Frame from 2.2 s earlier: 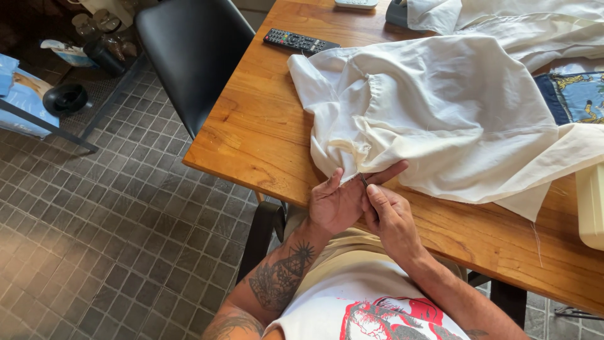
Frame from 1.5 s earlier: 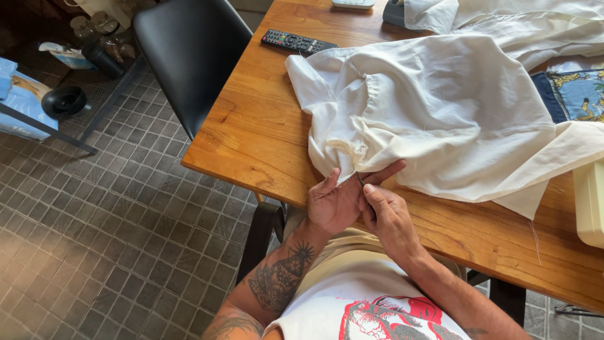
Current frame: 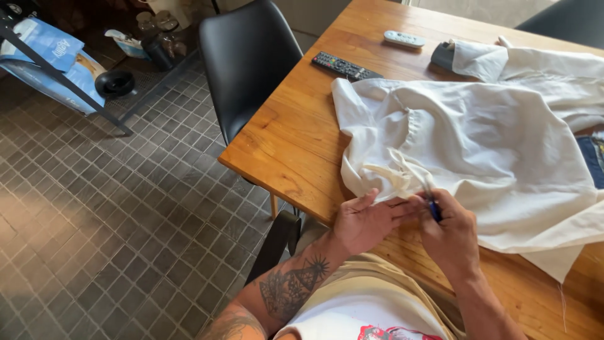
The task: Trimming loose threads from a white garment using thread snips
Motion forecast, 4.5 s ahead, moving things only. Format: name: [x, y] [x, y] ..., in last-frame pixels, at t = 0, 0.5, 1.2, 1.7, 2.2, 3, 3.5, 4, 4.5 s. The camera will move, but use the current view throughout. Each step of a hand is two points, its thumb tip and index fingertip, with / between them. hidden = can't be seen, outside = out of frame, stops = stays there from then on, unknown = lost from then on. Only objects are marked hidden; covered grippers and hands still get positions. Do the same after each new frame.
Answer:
white garment: [453, 156] [456, 154] [461, 152] [460, 148] [457, 149] [461, 148] [461, 149] [466, 151] [469, 146]
blue-handled thread snips: [432, 205] [445, 196] [438, 205] [403, 219] [395, 212] [397, 212] [398, 213] [428, 216] [452, 198]
left hand: [374, 188]/[411, 196] [360, 171]/[365, 190] [392, 189]/[401, 204] [383, 187]/[404, 196] [384, 190]/[408, 189] [385, 189]/[405, 183] [381, 186]/[408, 182] [390, 198]/[397, 195] [387, 168]/[388, 210]
right hand: [418, 199]/[418, 201] [428, 190]/[438, 198] [424, 196]/[428, 202] [413, 218]/[395, 235] [402, 213]/[390, 234] [400, 212]/[390, 232] [400, 212]/[390, 233] [404, 208]/[416, 196] [438, 193]/[444, 188]

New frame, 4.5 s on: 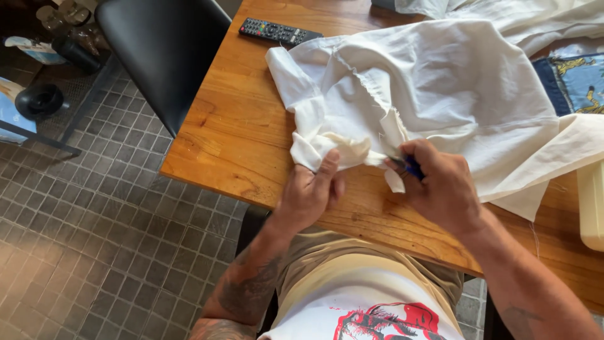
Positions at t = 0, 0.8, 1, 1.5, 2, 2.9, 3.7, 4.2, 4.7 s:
white garment: [415, 106] [414, 101] [414, 100] [421, 99] [419, 95] [407, 89] [407, 88] [410, 88] [412, 84]
blue-handled thread snips: [409, 165] [391, 138] [386, 141] [421, 138] [414, 136] [388, 132] [367, 156] [366, 156] [382, 156]
left hand: [332, 152]/[343, 196] [352, 150]/[335, 137] [352, 148]/[337, 140] [359, 160]/[361, 149] [356, 154]/[350, 148] [352, 147]/[353, 151] [339, 145]/[344, 148] stops
right hand: [394, 162]/[399, 155] [361, 160]/[385, 132] [373, 142]/[376, 132] [396, 145]/[417, 159] [391, 135]/[388, 135] [390, 140]/[377, 142] [369, 162]/[371, 151] [369, 162]/[375, 154] [368, 169]/[377, 150]

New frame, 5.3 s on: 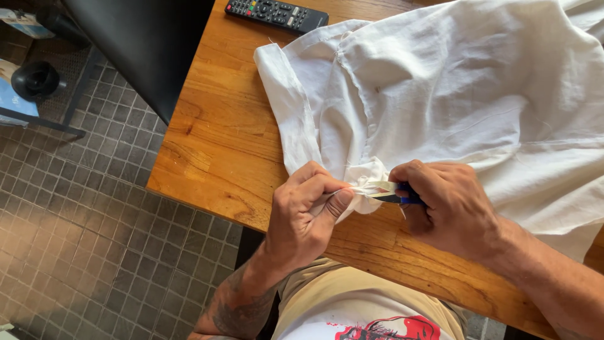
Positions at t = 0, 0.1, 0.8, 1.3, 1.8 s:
blue-handled thread snips: [396, 194] [399, 195] [403, 203] [398, 228] [408, 191]
left hand: [349, 193]/[349, 194] [349, 194]/[348, 195] [349, 193]/[346, 195] [357, 202]/[353, 197] [363, 204]/[357, 209]
right hand: [408, 191]/[397, 182] [410, 188]/[401, 183] [409, 209]/[392, 186] [390, 207]/[389, 190] [381, 196]/[381, 197]

